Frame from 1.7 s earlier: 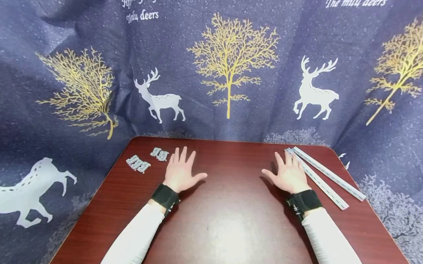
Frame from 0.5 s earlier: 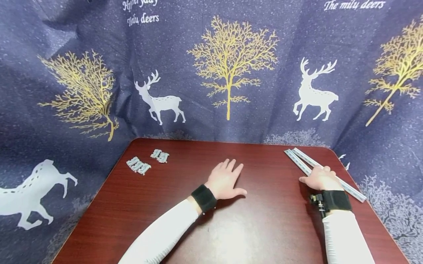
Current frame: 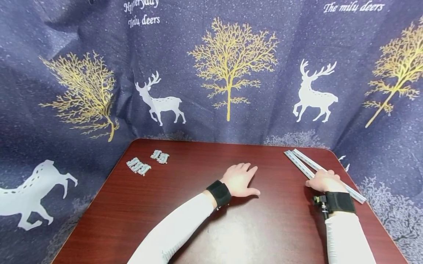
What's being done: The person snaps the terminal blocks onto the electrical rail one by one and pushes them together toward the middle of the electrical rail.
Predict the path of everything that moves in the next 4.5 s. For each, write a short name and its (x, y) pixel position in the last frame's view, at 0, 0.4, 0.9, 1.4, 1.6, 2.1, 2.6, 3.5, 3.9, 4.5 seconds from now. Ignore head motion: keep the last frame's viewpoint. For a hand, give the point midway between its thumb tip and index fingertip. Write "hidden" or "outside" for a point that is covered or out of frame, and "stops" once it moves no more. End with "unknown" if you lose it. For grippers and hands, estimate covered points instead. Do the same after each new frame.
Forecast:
shorter slotted metal rail: (315, 179) (315, 179) (315, 179) (309, 178) (302, 177) (280, 175) (262, 179) (243, 183) (236, 186) (230, 190)
left hand: (258, 180) (269, 179) (268, 176) (265, 173) (263, 171) (255, 167) (250, 173) (226, 183) (217, 187) (210, 193)

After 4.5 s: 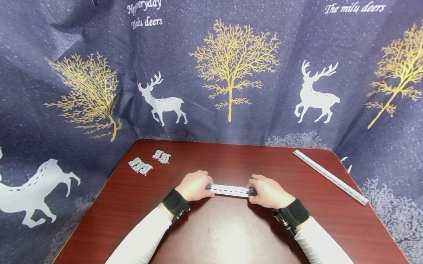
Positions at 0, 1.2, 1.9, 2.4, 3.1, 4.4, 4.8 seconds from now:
left hand: (211, 194) (210, 200) (209, 201) (209, 201) (208, 202) (151, 167) (149, 169)

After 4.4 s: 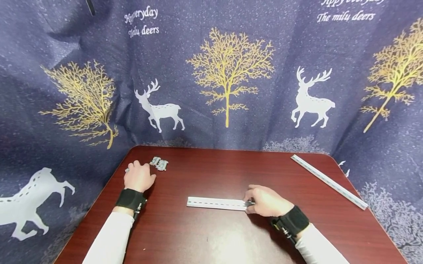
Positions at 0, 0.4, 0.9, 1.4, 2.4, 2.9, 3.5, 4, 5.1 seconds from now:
gray terminal block: hidden hidden hidden hidden hidden hidden (171, 172) (180, 175) (205, 185)
left hand: (148, 173) (146, 175) (146, 177) (146, 178) (149, 176) (155, 173) (170, 173) (180, 175) (204, 185)

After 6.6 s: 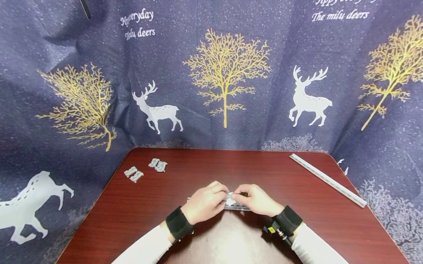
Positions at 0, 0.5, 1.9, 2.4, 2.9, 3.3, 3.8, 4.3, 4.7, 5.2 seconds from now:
gray terminal block: (230, 199) (230, 196) (227, 186) (229, 187) (230, 188) (231, 188) (232, 187) (233, 188) (233, 191) (233, 194)
left hand: (224, 200) (223, 198) (222, 191) (224, 191) (226, 194) (226, 195) (219, 198) (213, 207) stops

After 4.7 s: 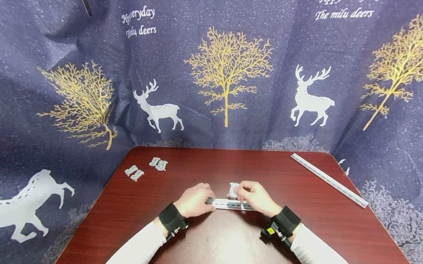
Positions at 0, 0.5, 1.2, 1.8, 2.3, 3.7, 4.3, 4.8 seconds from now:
gray terminal block: (234, 191) (234, 193) (231, 196) (229, 197) (229, 198) (230, 202) (230, 202) hidden
right hand: (237, 196) (238, 197) (230, 195) (228, 194) (228, 194) (229, 203) stops

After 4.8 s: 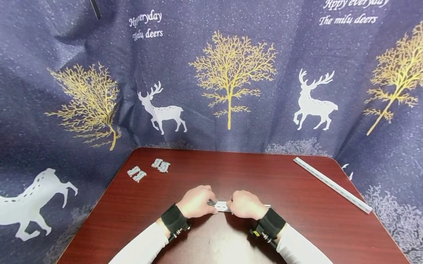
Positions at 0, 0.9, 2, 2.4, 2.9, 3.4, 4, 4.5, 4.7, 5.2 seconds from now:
gray terminal block: (139, 176) (139, 176) (139, 176) hidden hidden hidden hidden hidden (152, 170) (157, 164)
left hand: (215, 211) (215, 210) (175, 168) (158, 164) (146, 168) (144, 171) (144, 175) (145, 175) (148, 172) (155, 163)

